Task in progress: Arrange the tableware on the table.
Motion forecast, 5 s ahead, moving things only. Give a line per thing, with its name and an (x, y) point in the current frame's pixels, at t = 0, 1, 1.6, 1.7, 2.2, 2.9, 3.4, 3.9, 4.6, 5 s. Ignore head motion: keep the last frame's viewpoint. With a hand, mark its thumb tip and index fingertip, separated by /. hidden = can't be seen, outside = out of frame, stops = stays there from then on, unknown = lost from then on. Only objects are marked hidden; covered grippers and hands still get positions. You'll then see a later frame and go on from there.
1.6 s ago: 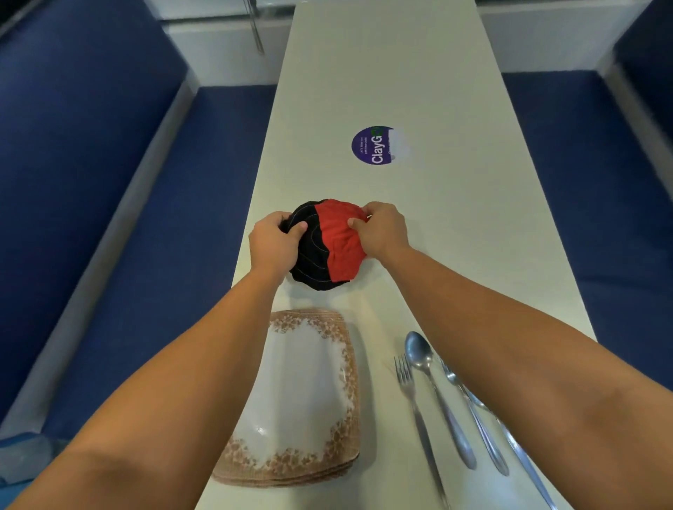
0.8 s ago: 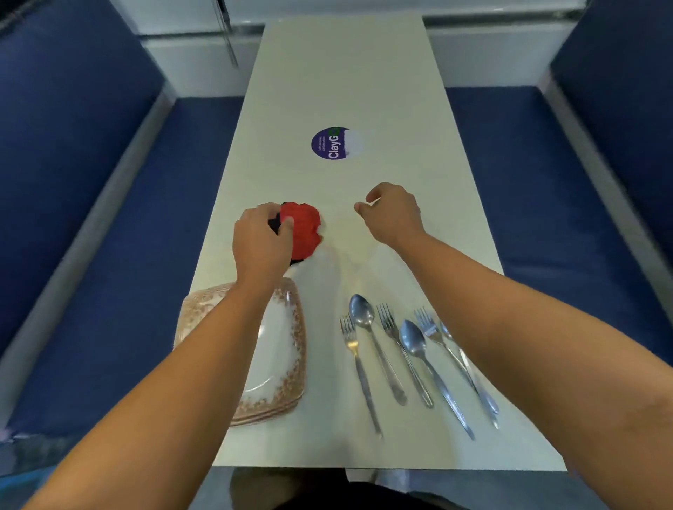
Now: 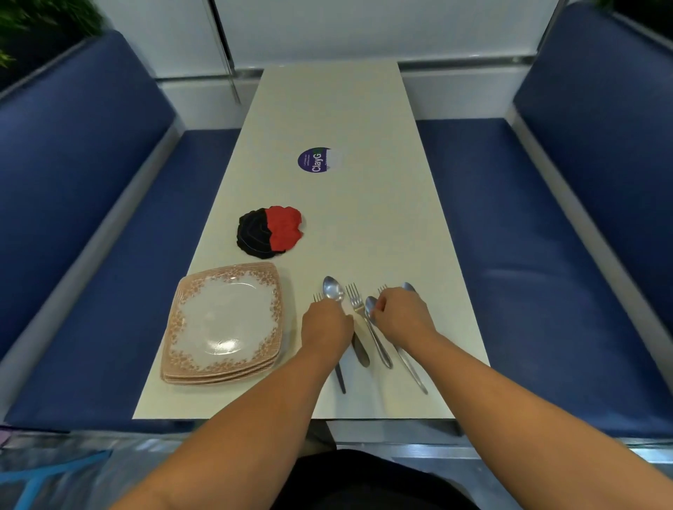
metal spoon: (346, 321) (293, 320) (320, 335) stops
metal spoon: (396, 344) (396, 344) (396, 344) (396, 344) (396, 344) (396, 344) (400, 342) (348, 329) (342, 337) (340, 339)
metal fork: (331, 345) (333, 341) (351, 319) (352, 318) (360, 316) (410, 307) (420, 307) (392, 310) (387, 314) (386, 313)
left hand: (343, 317)/(338, 326) (291, 319)/(293, 328) (317, 340)/(315, 341) (318, 350)/(317, 345) (318, 388)/(313, 360) (375, 315)/(370, 333) (397, 326)/(386, 339) (345, 321)/(348, 332) (340, 326)/(333, 344) (338, 327)/(329, 344)
right hand: (376, 298)/(382, 324) (335, 333)/(336, 333) (351, 315)/(353, 318) (352, 316)/(356, 319) (360, 311)/(366, 316) (410, 298)/(411, 307) (424, 302)/(423, 309) (391, 302)/(394, 308) (386, 305)/(388, 313) (385, 306)/(388, 312)

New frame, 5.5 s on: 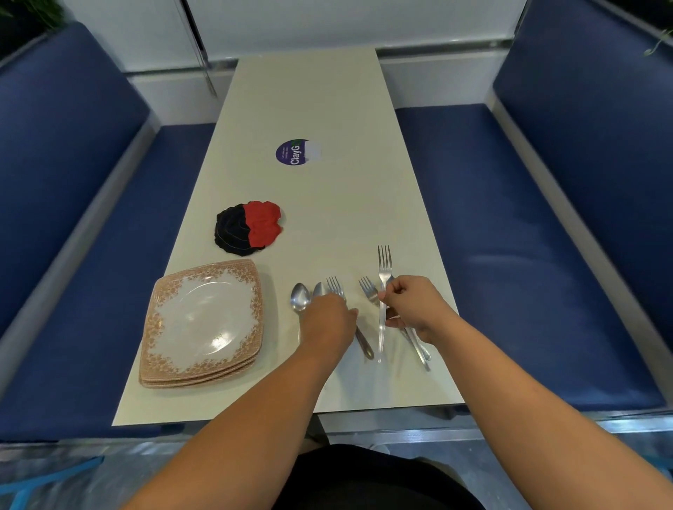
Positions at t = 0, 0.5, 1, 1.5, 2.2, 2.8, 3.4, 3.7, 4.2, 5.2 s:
metal spoon: (408, 321) (408, 321) (408, 321) (405, 317) (379, 299) (340, 329) stops
metal fork: (383, 303) (403, 303) (417, 298) (433, 294) (422, 293) (387, 298) (387, 301) (400, 301) (422, 308) (413, 319)
left hand: (353, 306)/(339, 314) (351, 316)/(347, 323) (364, 312)/(352, 323) (403, 306)/(391, 299) (376, 292)/(370, 309) (338, 317)/(330, 331) (341, 319)/(330, 327) (357, 298)/(356, 307) (385, 307)/(373, 308) (358, 307)/(353, 311)
right hand: (381, 293)/(385, 298) (399, 295)/(404, 300) (413, 290)/(416, 297) (429, 285)/(432, 291) (419, 286)/(420, 293) (387, 290)/(389, 295) (388, 292)/(390, 298) (400, 292)/(400, 298) (423, 302)/(419, 305) (404, 309)/(412, 316)

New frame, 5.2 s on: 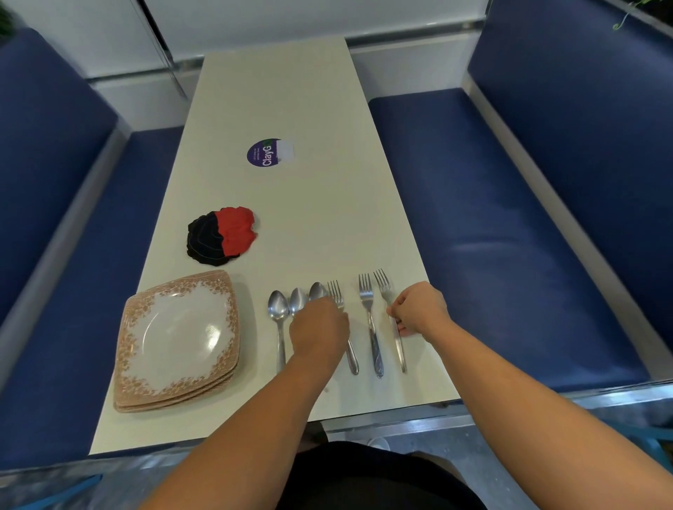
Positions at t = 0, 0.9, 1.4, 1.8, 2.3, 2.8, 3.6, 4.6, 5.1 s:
metal fork: (393, 320) (388, 325) (388, 327) (384, 330) (378, 335) stops
metal fork: (371, 324) (371, 324) (370, 324) (364, 336) (359, 337) stops
left hand: (336, 311)/(332, 316) (339, 325)/(334, 336) (364, 318)/(362, 323) (358, 329)/(354, 336) (352, 332)/(351, 336) (348, 333)/(351, 337) (159, 302)/(170, 316) (105, 368)/(100, 373) unknown
right hand: (384, 309)/(394, 315) (382, 325)/(392, 325) (394, 327)/(395, 328) (380, 324)/(390, 328) (379, 334)/(383, 335) (372, 336)/(381, 339) (275, 271)/(284, 287) (227, 309)/(227, 322) (232, 317)/(224, 317)

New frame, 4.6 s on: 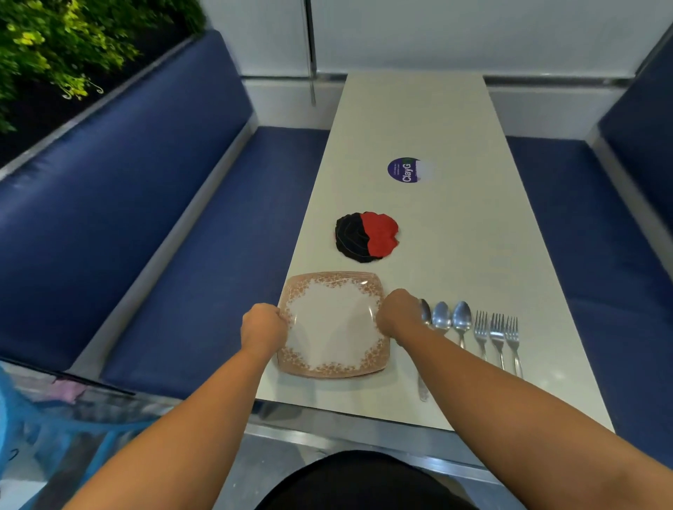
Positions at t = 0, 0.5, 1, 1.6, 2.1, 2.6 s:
stack of square floral-rimmed plates: (332, 324) (332, 325) (333, 327) (348, 335) (355, 337) (354, 337)
right hand: (386, 305)/(393, 317) (386, 313)/(387, 311) (392, 318)/(381, 311) (412, 330)/(408, 337) (419, 334)/(414, 337) (425, 335)/(420, 319)

